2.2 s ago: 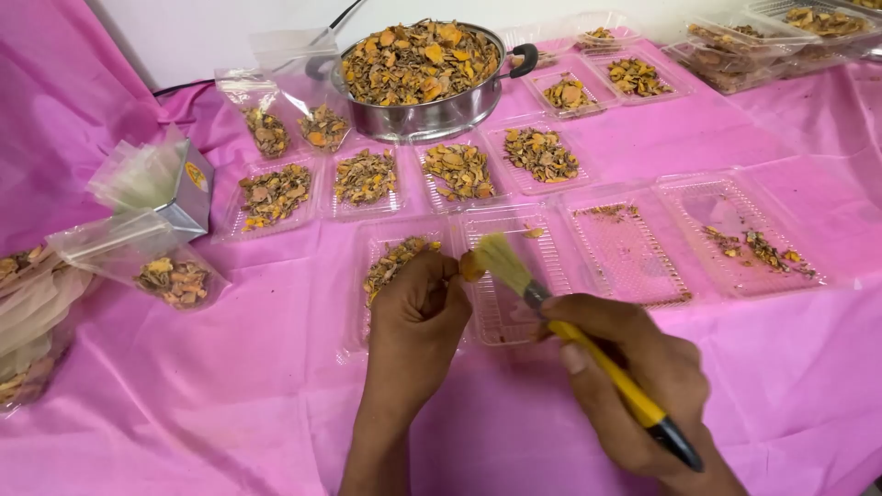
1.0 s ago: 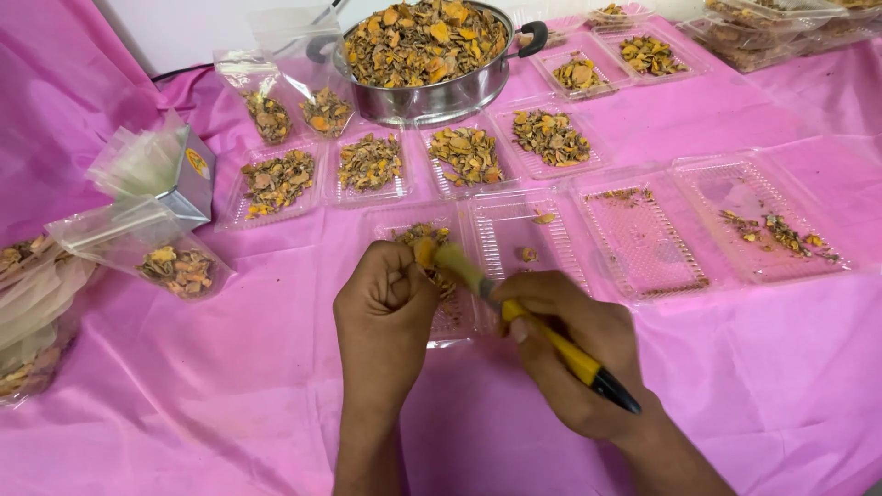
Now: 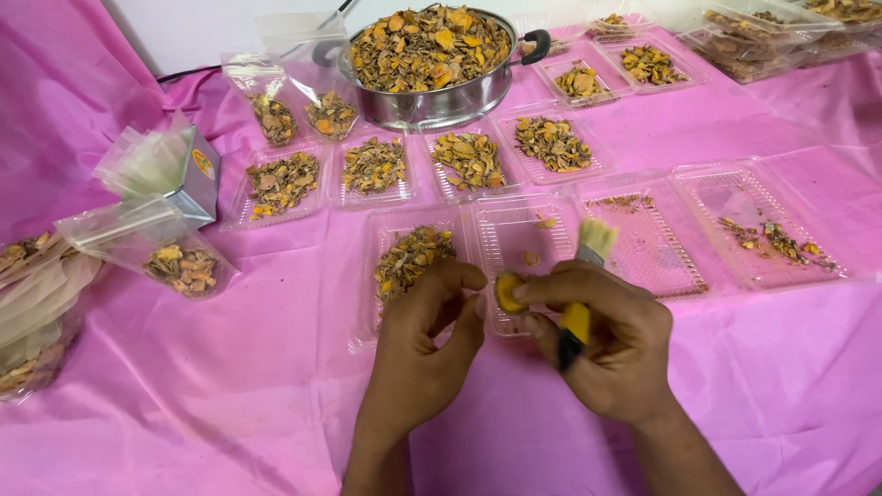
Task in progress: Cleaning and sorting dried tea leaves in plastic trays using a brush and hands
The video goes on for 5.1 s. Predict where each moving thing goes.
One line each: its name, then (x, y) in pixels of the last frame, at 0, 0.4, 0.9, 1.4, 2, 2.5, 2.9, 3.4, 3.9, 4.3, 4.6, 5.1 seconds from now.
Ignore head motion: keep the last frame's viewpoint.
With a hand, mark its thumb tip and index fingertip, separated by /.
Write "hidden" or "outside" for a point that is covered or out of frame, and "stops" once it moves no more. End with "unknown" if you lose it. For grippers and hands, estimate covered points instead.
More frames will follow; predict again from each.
yellow-handled brush: (580, 296) (568, 299) (588, 314) (540, 335) (516, 346) (532, 341) (524, 335) (555, 328) (529, 349) (548, 338) (544, 349) (506, 250)
large round orange dried slice: (509, 292) (497, 295) (449, 262) (444, 262) (433, 258) (428, 261) (430, 262) (433, 264) (430, 262) (430, 263) (434, 262) hidden
left hand: (477, 303)/(483, 292) (486, 309)/(496, 315) (434, 290)/(431, 299) (434, 287)/(427, 301) (423, 284)/(424, 292) (416, 283)/(418, 297) (424, 290)/(427, 297) (421, 291)/(424, 298) (421, 282)/(422, 294) (421, 282)/(424, 294) (423, 288)/(426, 295) (426, 286)/(430, 270)
right hand: (526, 318)/(522, 296) (507, 315)/(508, 300) (572, 329)/(562, 282) (533, 341)/(523, 322) (511, 356)/(502, 333) (524, 347)/(516, 323) (518, 351)/(513, 326) (541, 329)/(541, 308) (518, 349)/(507, 342) (534, 345)/(531, 326) (535, 347)/(532, 325) (482, 276)/(454, 232)

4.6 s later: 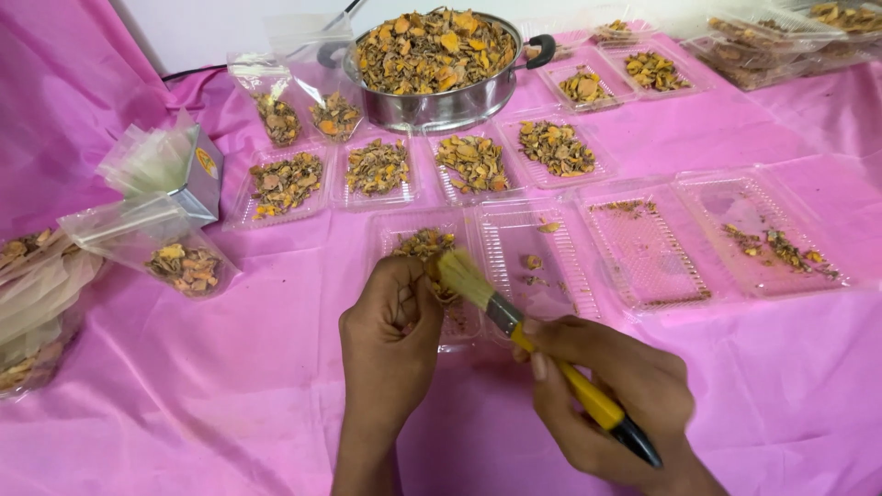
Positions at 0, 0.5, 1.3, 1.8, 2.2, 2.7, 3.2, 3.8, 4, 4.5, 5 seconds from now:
yellow-handled brush: (547, 357) (510, 257) (451, 234) (392, 239) (387, 243) (389, 246) (421, 239) (433, 252) (438, 254) (515, 304) (482, 350)
large round orange dried slice: (436, 267) hidden hidden (501, 251) stops
small orange dried slice: hidden hidden hidden hidden hidden hidden (395, 263) (408, 273) (411, 276) (411, 281) (398, 280)
left hand: (425, 293)/(428, 300) (428, 291)/(432, 275) (358, 292)/(370, 289) (335, 286)/(341, 277) (339, 284)/(346, 279) (345, 282)/(352, 281) (384, 281)/(396, 270) (402, 294)/(415, 292) (405, 299)/(416, 302) (405, 294)/(412, 304) (396, 294)/(408, 304)
right hand: (538, 355)/(535, 333) (486, 282)/(458, 237) (453, 277)/(413, 272) (404, 297)/(388, 297) (404, 302)/(396, 300) (419, 285)/(383, 283) (407, 275)/(405, 276) (409, 272)/(423, 277) (414, 275)/(420, 276) (506, 312)/(509, 279) (478, 363)/(460, 337)

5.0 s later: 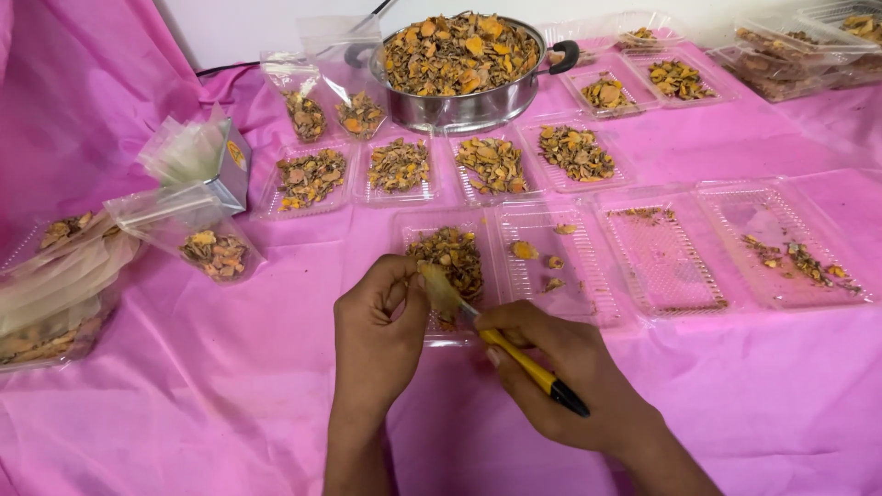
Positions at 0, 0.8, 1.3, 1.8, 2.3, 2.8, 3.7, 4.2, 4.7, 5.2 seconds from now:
yellow-handled brush: (502, 342) (522, 335) (541, 323) (487, 270) (499, 277) (491, 290) (517, 329) (510, 332) (470, 252) (558, 190)
small orange dried slice: (420, 271) (426, 273) (432, 275) (451, 281) (471, 287) (462, 293) (416, 266) (414, 267) (432, 265) (537, 210)
left hand: (418, 285)/(430, 295) (427, 286)/(433, 297) (429, 291)/(431, 294) (447, 300)/(461, 293) (448, 299)/(462, 301) (450, 305)/(456, 310) (421, 281)/(420, 300) (415, 278)/(420, 293) (433, 287)/(436, 294) (382, 284)/(397, 277)
right hand: (497, 353)/(481, 328) (520, 352)/(515, 321) (531, 330)/(513, 315) (468, 306)/(452, 284) (488, 318)/(470, 308) (483, 322)/(470, 314) (513, 328)/(500, 305) (495, 329)/(489, 319) (460, 273)/(440, 272) (547, 226)/(526, 207)

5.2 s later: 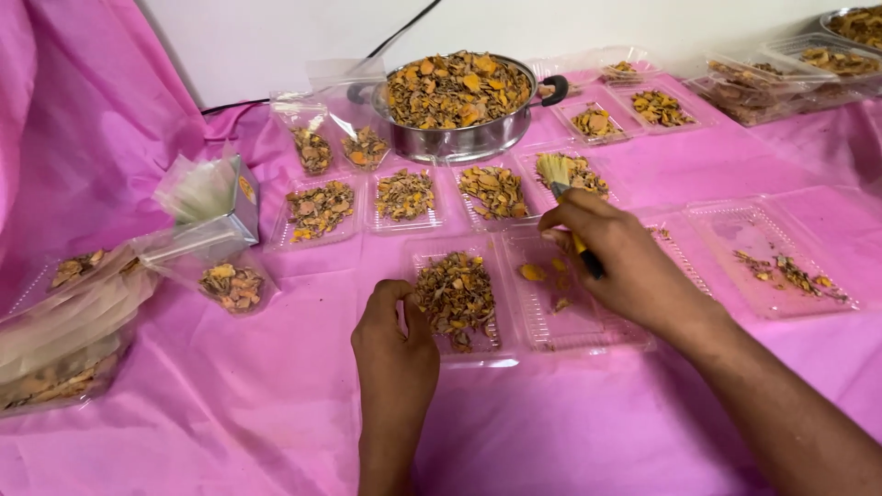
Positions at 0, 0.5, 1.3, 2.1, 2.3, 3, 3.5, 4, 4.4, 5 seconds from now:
yellow-handled brush: (571, 218) (472, 242) (488, 251) (523, 366) (543, 365) (535, 375) (541, 375) (537, 323) (524, 296) (526, 309)
small orange dried slice: (555, 237) hidden hidden (558, 264) stops
small tan dried piece: hidden hidden (457, 287) hidden hidden (435, 308) (437, 300) (453, 304) (470, 300) (467, 312)
left hand: (405, 312)/(419, 304) (415, 307)/(426, 302) (446, 307)/(456, 297) (441, 311)/(455, 309) (449, 313)/(463, 314) (446, 311)/(455, 310) (441, 311)/(448, 313) (453, 315)/(458, 317) (464, 316)/(474, 318) (470, 324)/(460, 338)
right hand: (561, 251)/(541, 234) (478, 290)/(472, 294) (465, 289)/(457, 292) (528, 372)/(500, 343) (548, 374)/(518, 343) (540, 380)/(503, 353) (537, 367)/(503, 359) (517, 336)/(491, 308) (490, 312)/(479, 297) (502, 319)/(484, 302)

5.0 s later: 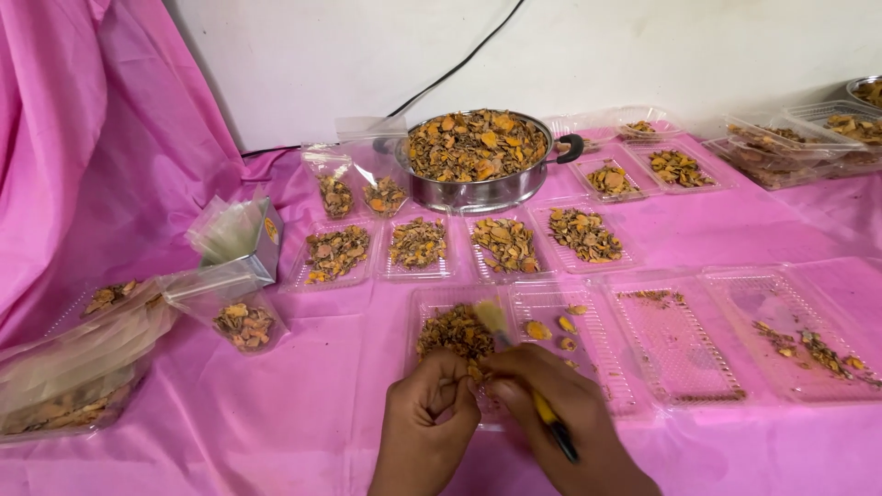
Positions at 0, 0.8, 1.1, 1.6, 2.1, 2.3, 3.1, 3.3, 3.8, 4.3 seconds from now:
yellow-handled brush: (525, 380) (545, 410) (528, 352) (585, 299) (462, 325) (457, 324) (519, 356) (559, 383) (512, 430) (540, 434)
small tan dried piece: (474, 369) hidden hidden hidden (551, 315) stops
left hand: (472, 386)/(460, 401) (448, 373)/(444, 382) (495, 398)/(505, 381) (409, 371)/(417, 378) (412, 387)/(421, 368) (414, 388)/(421, 369) (449, 378)/(456, 380) (447, 372)/(446, 384) (440, 367)/(445, 384) (439, 367)/(450, 377)
right hand: (500, 389)/(483, 368) (537, 419)/(519, 397) (501, 382)/(493, 380) (570, 343)/(526, 324) (496, 381)/(454, 386) (487, 380)/(453, 383) (486, 373)/(471, 336) (554, 388)/(530, 349) (506, 440)/(481, 413) (543, 444)/(512, 411)

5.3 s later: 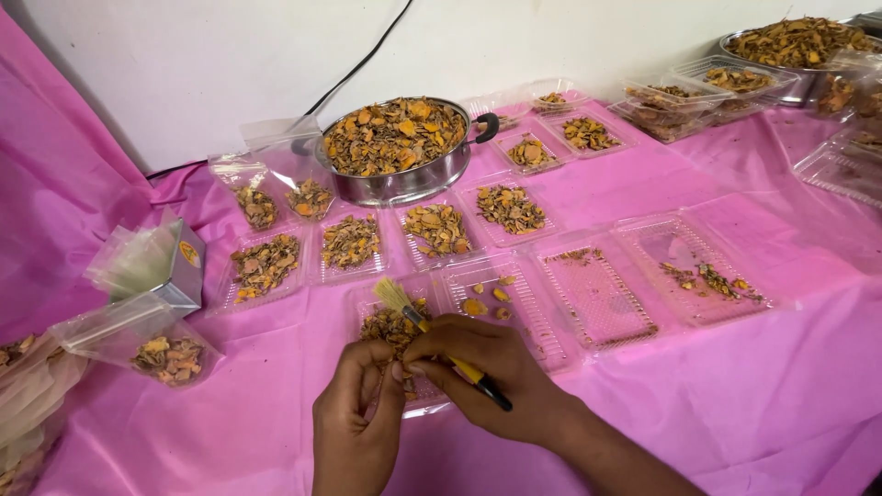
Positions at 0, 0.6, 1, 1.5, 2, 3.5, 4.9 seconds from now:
yellow-handled brush: (441, 344) (470, 351) (471, 393) (467, 374) (474, 265) (399, 297) (403, 295)
small brown dried piece: (402, 366) (370, 358) (369, 352) (357, 351) (451, 296) hidden hidden
left hand: (399, 369)/(402, 364) (373, 369)/(377, 384) (370, 365)/(375, 381) (364, 368)/(370, 372) (343, 371)/(347, 347) (354, 372)/(362, 367) (357, 374)/(369, 370)
right hand: (415, 361)/(408, 364) (461, 361)/(445, 322) (469, 392)/(448, 365) (456, 380)/(431, 383) (459, 298)/(458, 296) (415, 351)/(397, 358) (413, 348)/(391, 353)

